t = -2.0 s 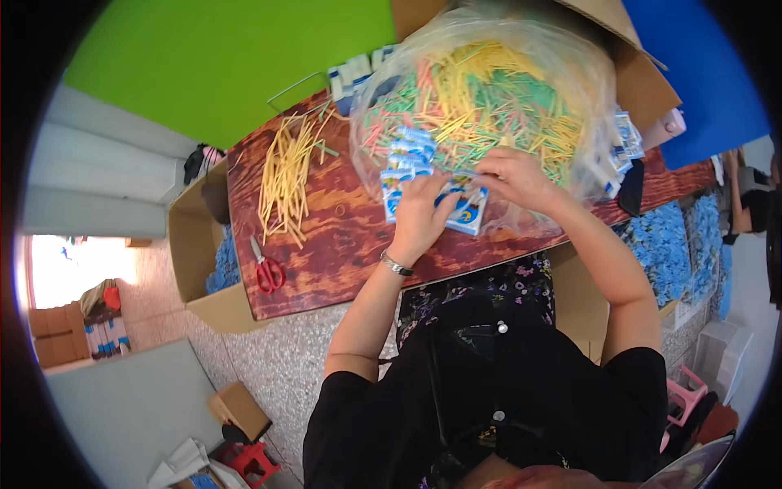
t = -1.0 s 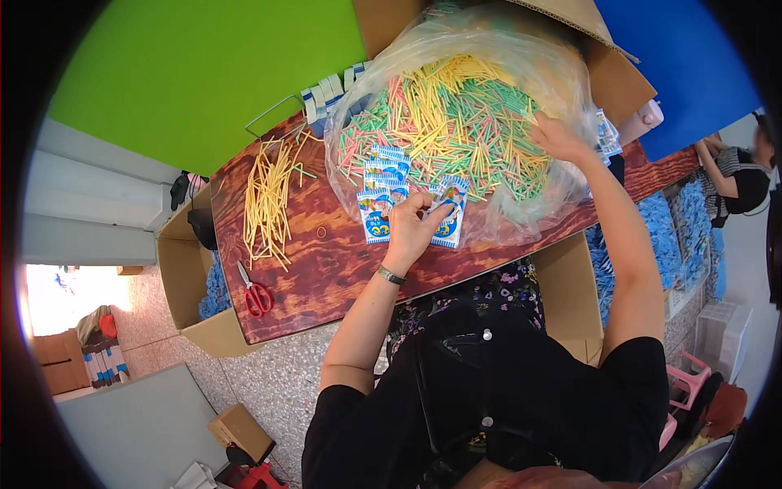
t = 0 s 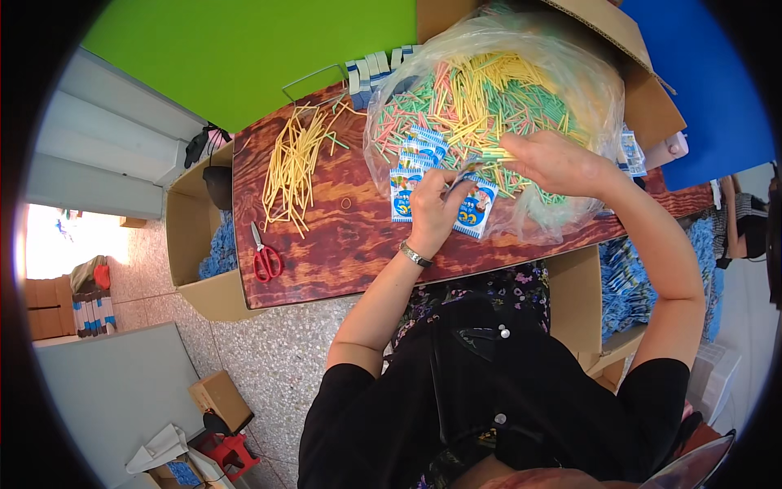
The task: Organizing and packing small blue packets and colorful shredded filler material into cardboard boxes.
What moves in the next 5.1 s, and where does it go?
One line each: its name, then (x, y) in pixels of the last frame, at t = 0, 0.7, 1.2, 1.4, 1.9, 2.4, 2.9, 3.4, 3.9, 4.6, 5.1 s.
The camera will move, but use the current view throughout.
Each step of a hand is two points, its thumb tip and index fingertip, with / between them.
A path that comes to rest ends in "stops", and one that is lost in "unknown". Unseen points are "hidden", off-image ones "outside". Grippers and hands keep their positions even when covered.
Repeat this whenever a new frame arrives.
small blue and white packet: (464, 177) (458, 171) (460, 173) (464, 179) (456, 171) (405, 198) (403, 207) stops
small blue and white packet: (474, 210) (474, 210) (474, 210) (474, 210) (474, 210) (470, 206) (474, 198) (480, 197) (476, 195) (478, 187) (477, 181)
bunch of green and yellow candy straws: hidden hidden hidden hidden hidden hidden hidden hidden hidden (565, 120) (543, 133)
left hand: (469, 184)/(455, 181) (466, 180)/(444, 183) (468, 182)/(456, 169) (469, 183)/(460, 166) (475, 186)/(462, 162) (403, 200)/(392, 188) (466, 196)/(457, 179) (476, 201)/(459, 203) (472, 198)/(461, 200) (477, 194)/(466, 199) (479, 186)/(464, 193)
right hand: (510, 169)/(521, 154) (498, 169)/(514, 161) (509, 171)/(516, 157) (513, 172)/(517, 156) (485, 171)/(471, 144) (485, 186)/(493, 178) (491, 180)/(487, 167) (551, 142)/(558, 139) (565, 152)/(570, 147) (558, 132)/(557, 133) (537, 135)/(532, 144)

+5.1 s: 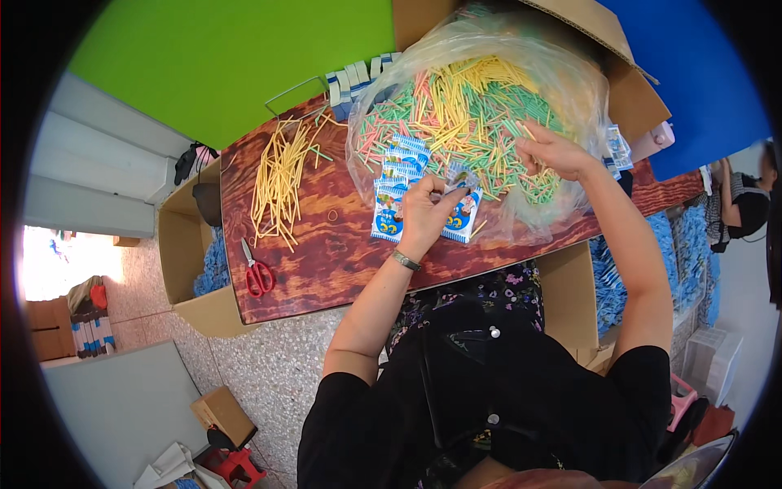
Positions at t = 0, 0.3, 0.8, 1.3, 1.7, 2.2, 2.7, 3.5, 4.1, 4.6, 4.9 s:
small blue and white packet: (459, 186) (453, 185) (452, 174) (449, 183) (458, 175) (454, 156) (376, 218) (371, 212) stops
small blue and white packet: (461, 221) (461, 221) (461, 221) (461, 221) (461, 221) (461, 221) (458, 210) (459, 198) (455, 203) stops
bunch of green and yellow candy straws: (524, 132) (481, 162) (479, 162) (477, 171) (472, 159) hidden hidden hidden hidden hidden hidden
left hand: (462, 190)/(448, 198) (454, 190)/(439, 189) (449, 186)/(436, 187) (448, 187)/(438, 183) (456, 185)/(448, 178) (455, 161)/(456, 155) (368, 219)/(373, 215) (452, 219)/(443, 221) (453, 214)/(434, 217) (451, 210)/(430, 215) (451, 204)/(430, 209)
right hand: (518, 135)/(514, 144) (493, 180)/(502, 171) (491, 176)/(502, 161) (494, 181)/(499, 164) (493, 174)/(497, 152) (470, 130)/(458, 116) (468, 189)/(476, 177) (463, 198)/(467, 186) (532, 125)/(540, 127) stops

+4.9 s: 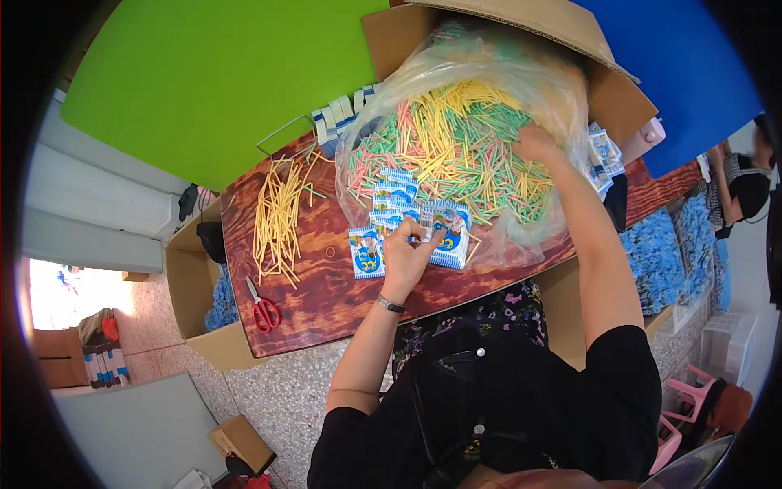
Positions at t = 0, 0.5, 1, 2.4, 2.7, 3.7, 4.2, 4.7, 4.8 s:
small blue and white packet: (442, 229) (445, 217) (436, 210) (384, 252) stops
small blue and white packet: hidden (444, 249) (444, 249) (444, 249) (444, 249) (452, 233) (452, 224) stops
bunch of mostly green candy straws: hidden (512, 128) (463, 180) hidden hidden hidden hidden hidden hidden
left hand: (442, 234)/(423, 241) (445, 223)/(428, 228) (442, 218)/(425, 219) (379, 268)/(373, 263) (373, 258)/(367, 258) (447, 233)/(437, 239) (454, 229)/(443, 223) (448, 233)/(434, 240) (449, 234)/(436, 240)
right hand: (517, 146)/(524, 138) (512, 134)/(503, 140) (475, 194)/(482, 178) (400, 229)/(391, 218) (424, 214)/(425, 202) (464, 211)/(463, 201) (464, 210)/(466, 201) (537, 158)/(538, 156) (550, 154)/(548, 151)

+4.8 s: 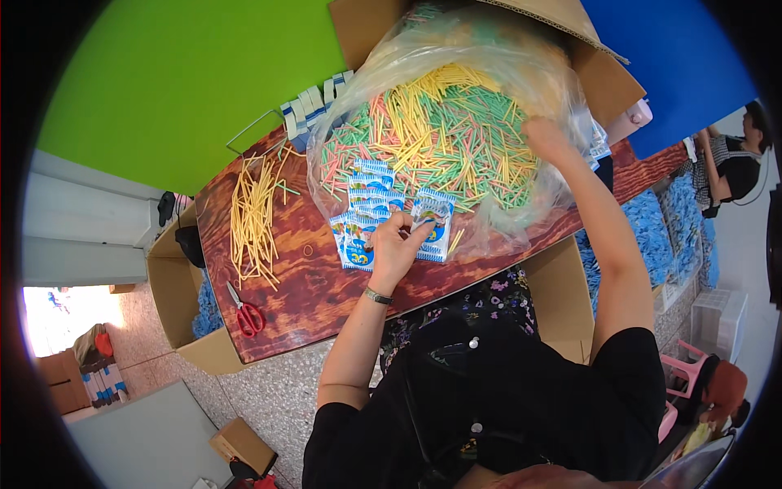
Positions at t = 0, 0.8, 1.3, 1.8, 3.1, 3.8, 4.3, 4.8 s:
small blue and white packet: (430, 216) (431, 215) (425, 211) (422, 211) (362, 251) (354, 253) stops
small blue and white packet: hidden hidden (433, 241) (433, 241) (429, 218) (440, 220) stops
bunch of mostly green candy straws: hidden (509, 115) (472, 157) (440, 200) hidden hidden hidden hidden
left hand: (428, 226)/(415, 233) (431, 220)/(415, 227) (425, 217)/(409, 217) (426, 214)/(408, 212) (358, 251)/(344, 243) (432, 227)/(425, 225) stops
right hand: (530, 136)/(528, 133) (506, 134)/(504, 131) (468, 171)/(464, 168) (461, 208)/(461, 185) (439, 213)/(442, 187) (438, 206)/(439, 196) (523, 138)/(525, 128) (520, 152)/(518, 139)

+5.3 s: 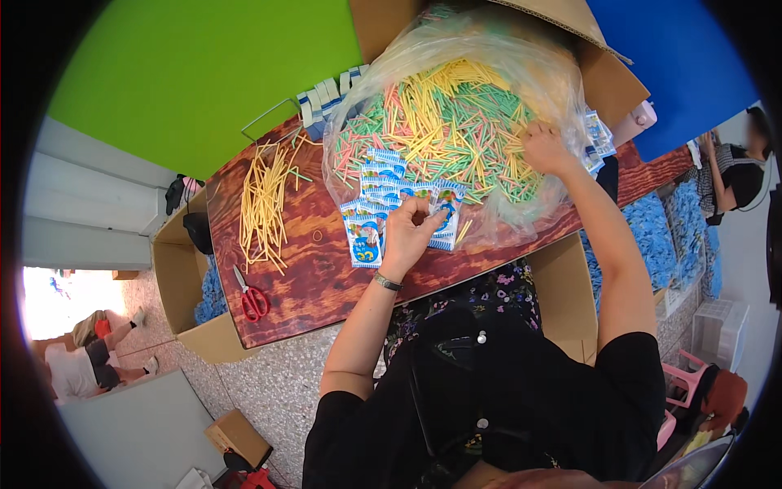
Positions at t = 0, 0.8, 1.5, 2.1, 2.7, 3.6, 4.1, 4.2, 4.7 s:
small blue and white packet: (445, 207) (416, 192) (397, 199) (400, 214) (410, 206) (421, 203) (412, 201) (413, 199) (425, 198)
bunch of mostly yellow candy straws: hidden (490, 150) (424, 172) (433, 166) (484, 149) (454, 165) (440, 188) (440, 189) (447, 179)
left hand: (444, 212)/(428, 218) (420, 201)/(411, 209) (396, 206)/(392, 210) (400, 212)/(390, 219) (411, 214)/(403, 219) (418, 212)/(407, 217) (418, 207)/(404, 212) (418, 207)/(406, 210) (422, 208)/(412, 208)
right hand: (529, 148)/(530, 141) (497, 164)/(492, 170) (455, 188)/(454, 181) (452, 186)/(451, 180) (489, 155)/(488, 148) (452, 180)/(453, 170) (448, 203)/(456, 186) (451, 202)/(458, 184) (456, 190)/(461, 175)

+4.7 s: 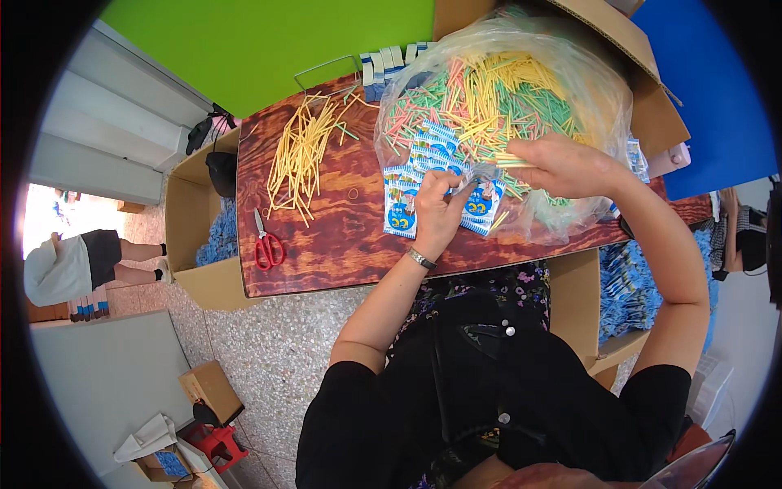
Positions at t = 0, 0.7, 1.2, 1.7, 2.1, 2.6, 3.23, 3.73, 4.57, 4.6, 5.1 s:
small blue and white packet: (474, 178) (479, 185) (469, 182) (407, 212) stops
small blue and white packet: (481, 208) (481, 208) (481, 208) (479, 203) (476, 202) (486, 193) (486, 192) (486, 189) (527, 208) (526, 204) (496, 182)
bunch of mostly yellow candy straws: (510, 161) (513, 179) hidden hidden hidden hidden hidden hidden hidden hidden hidden
bunch of mostly green candy straws: hidden hidden hidden hidden hidden hidden hidden (563, 132) (555, 157) (555, 158) (549, 176)
left hand: (469, 187)/(460, 185) (464, 191)/(467, 179) (459, 190)/(461, 182) (400, 217)/(392, 217) (469, 212)/(459, 214) (487, 206)/(466, 210) (488, 201)/(470, 206) (491, 198)/(474, 201) (525, 215)/(528, 210) (525, 213)/(528, 209) (498, 200)/(479, 201)
right hand: (516, 174)/(523, 161) (528, 185)/(539, 189) (497, 176)/(494, 150) (489, 178)/(490, 168) (487, 193)/(489, 183) (541, 130)/(537, 124) (562, 132)/(566, 121) (553, 132)/(546, 132) (535, 161)/(525, 172) (534, 163)/(523, 174) (543, 157)/(539, 166)

